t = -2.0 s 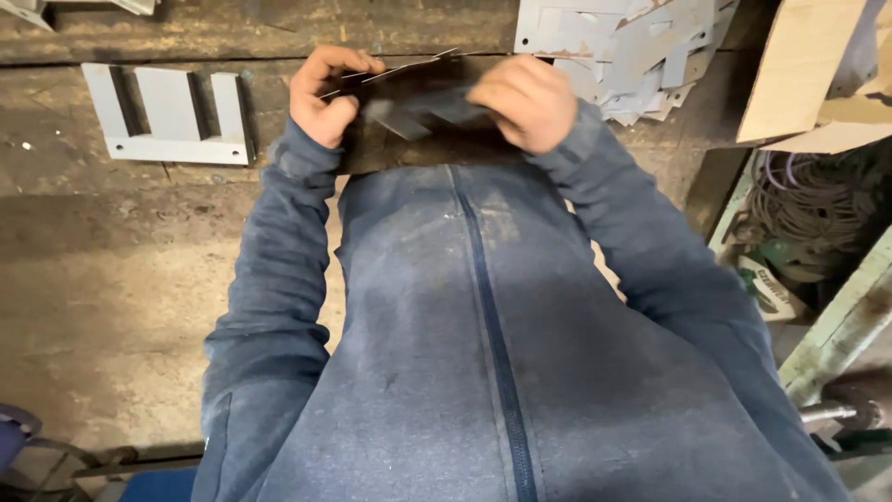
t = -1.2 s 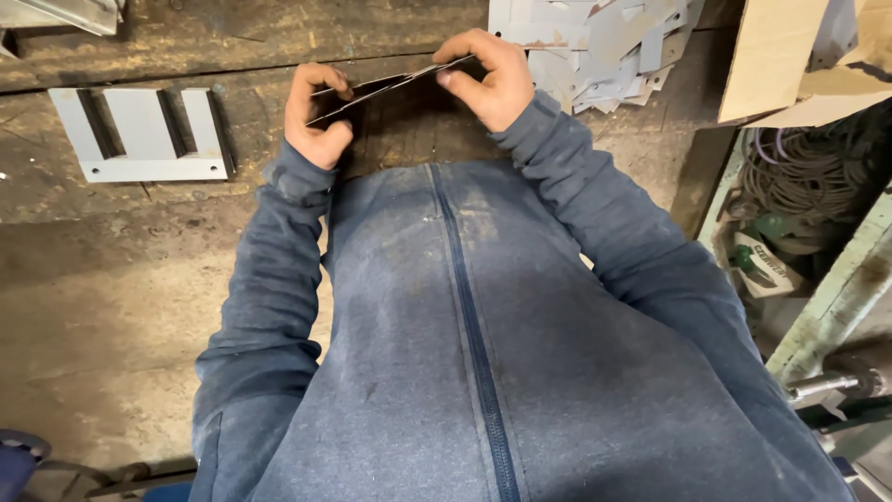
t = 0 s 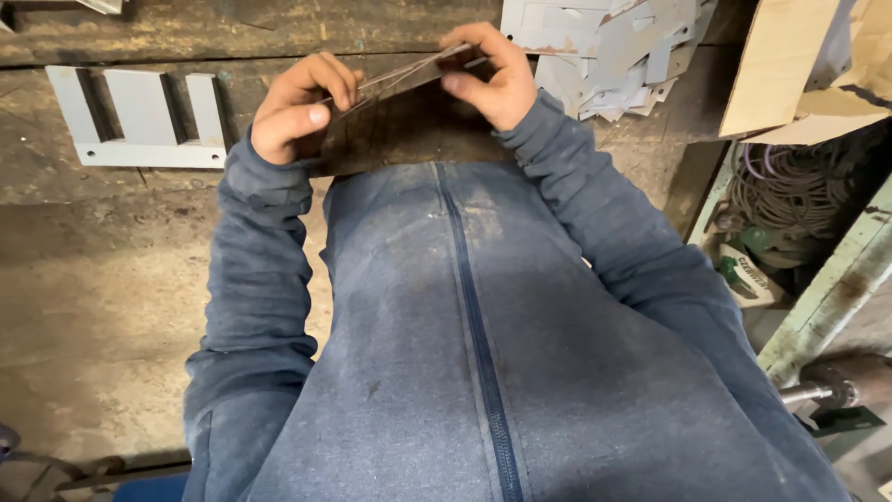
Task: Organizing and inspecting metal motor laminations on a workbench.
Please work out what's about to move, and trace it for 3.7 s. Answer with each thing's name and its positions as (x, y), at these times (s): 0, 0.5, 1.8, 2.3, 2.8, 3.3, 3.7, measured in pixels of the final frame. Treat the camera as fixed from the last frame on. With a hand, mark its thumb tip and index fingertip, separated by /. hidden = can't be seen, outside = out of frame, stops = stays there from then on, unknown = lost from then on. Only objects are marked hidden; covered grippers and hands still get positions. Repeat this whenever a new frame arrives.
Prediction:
bunch of E-shaped metal laminations: (397, 81) (377, 63) (416, 100) (392, 83) (399, 63) (403, 50) (404, 73)
left hand: (316, 117)/(337, 104) (300, 55)/(317, 46) (364, 93)/(376, 86) (341, 109)/(367, 81) (384, 93)/(374, 76) (346, 71)/(352, 68) (347, 89)/(353, 84)
right hand: (446, 84)/(444, 43) (437, 69)/(432, 55) (432, 101)/(433, 70) (419, 54)/(422, 33) (419, 56)/(436, 14) (427, 68)/outside (429, 81)/(442, 49)

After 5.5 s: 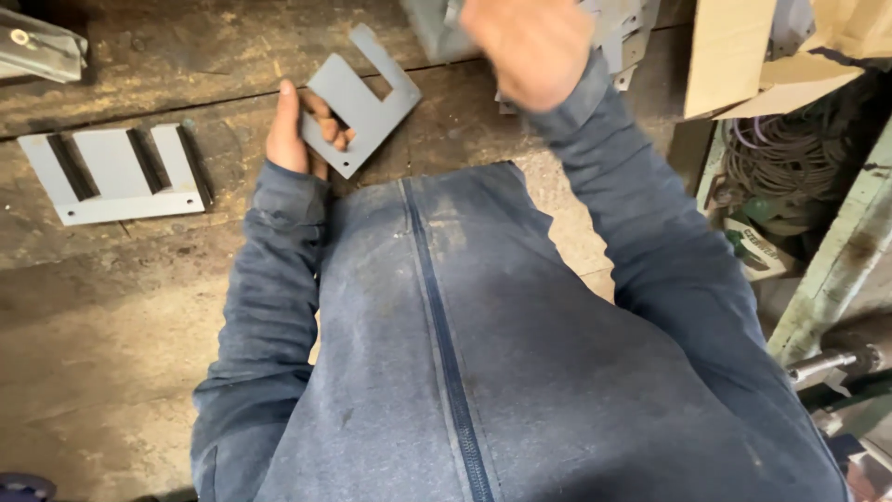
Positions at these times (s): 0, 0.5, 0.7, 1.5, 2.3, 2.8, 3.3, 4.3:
bunch of E-shaped metal laminations: (355, 106) (353, 112) (367, 100) (371, 118) (376, 128) (366, 114) (344, 114) (357, 129)
grey E-shaped metal lamination: (443, 25) (365, 81) hidden hidden hidden hidden hidden hidden
left hand: (279, 86)/(317, 111) (329, 119)/(335, 114) (334, 127)/(332, 120) (332, 144)/(329, 139) (368, 155)/(353, 161) (357, 139)/(341, 150) (308, 123)/(323, 149) (353, 153)/(334, 146)
right hand: (492, 37)/(472, 15) (441, 78)/(410, 51) (451, 54)/(436, 7) (403, 102)/(415, 60) (408, 103)/(409, 73) unknown

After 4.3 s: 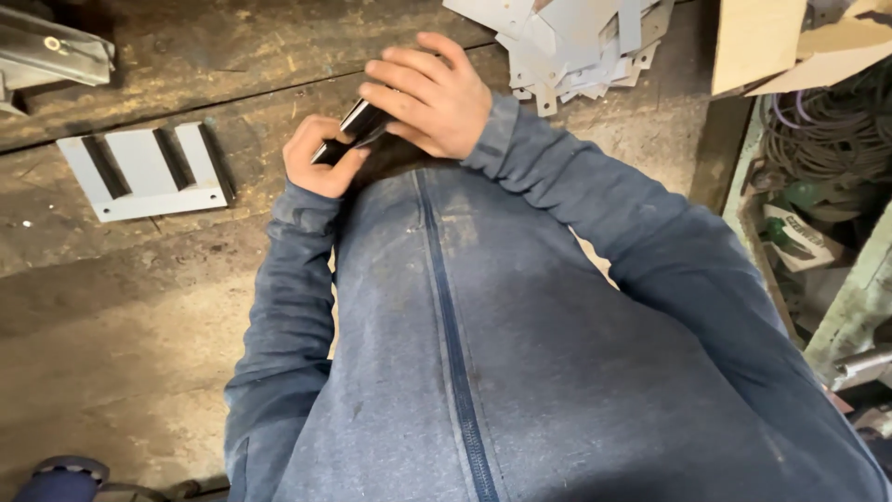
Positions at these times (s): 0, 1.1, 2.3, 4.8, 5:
bunch of E-shaped metal laminations: (362, 123) (376, 122) (347, 102) (355, 118) (353, 120)
left hand: (361, 147)/(342, 141) (370, 151)/(353, 153) (301, 116)/(329, 135) (327, 142)/(336, 141) (310, 156)/(331, 138)
right hand: (392, 123)/(360, 89) (396, 97)/(396, 62) outside unknown

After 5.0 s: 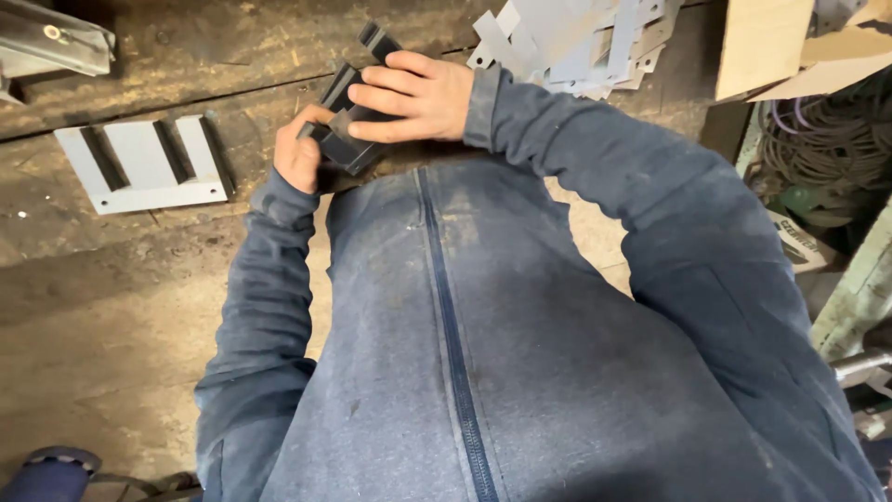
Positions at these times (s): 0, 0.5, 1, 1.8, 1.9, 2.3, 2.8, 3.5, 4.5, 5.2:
bunch of E-shaped metal laminations: (354, 109) (377, 115) (375, 110) (381, 118) (379, 121) (371, 108) (374, 99) (369, 101) (380, 122) (363, 115)
left hand: (310, 144)/(331, 127) (371, 156)/(359, 145) (348, 143)/(341, 134) (356, 139)/(346, 133) (363, 137)/(347, 135) (357, 118)/(334, 116) (354, 96)/(330, 109) (347, 132)/(321, 104) (324, 147)/(330, 124) (325, 147)/(327, 116)
right hand: (401, 111)/(357, 115) (404, 130)/(388, 66) (401, 119)/(404, 56) (404, 127)/(412, 93) (405, 137)/(412, 100) (396, 128)/(408, 95) (392, 114)/(410, 89) (438, 98)/(412, 76) (410, 108)/(419, 96) (393, 127)/(389, 113)

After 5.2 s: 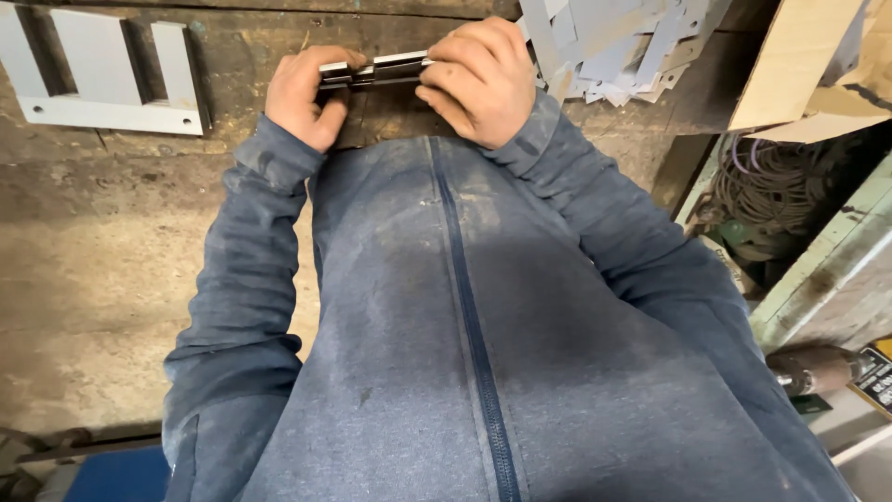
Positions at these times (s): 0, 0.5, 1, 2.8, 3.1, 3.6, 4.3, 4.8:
bunch of E-shaped metal laminations: (393, 68) (399, 58) (400, 70) (390, 67) (258, 86) (320, 110) (319, 102) (206, 105)
left hand: (338, 96)/(348, 60) (330, 106)/(350, 59) (335, 103)/(340, 51) (337, 68)/(327, 59) (210, 108)/(199, 99) (277, 100)/(265, 101) (281, 100)/(270, 103) (125, 90)/(130, 103)
right hand: (426, 89)/(430, 72) (495, 117)/(506, 112) unknown

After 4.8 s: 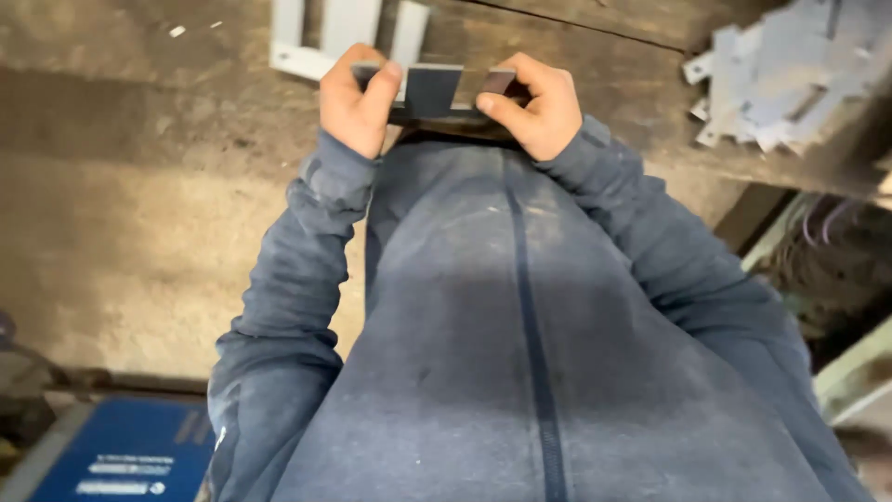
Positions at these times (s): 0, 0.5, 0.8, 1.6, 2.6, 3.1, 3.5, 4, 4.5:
bunch of E-shaped metal laminations: (432, 91) (356, 52) (347, 34) (341, 26) (342, 49) stops
left hand: (385, 65)/(379, 77) (282, 20)/(271, 18) (275, 3)/outside outside (299, 27)/outside (668, 82)/(676, 39) (740, 83)/(773, 8) (776, 61)/outside (744, 66)/outside
right hand: (480, 98)/(486, 81) (404, 48)/(411, 44) (394, 34)/(420, 36) (388, 75)/outside (514, 98)/(569, 0) unknown

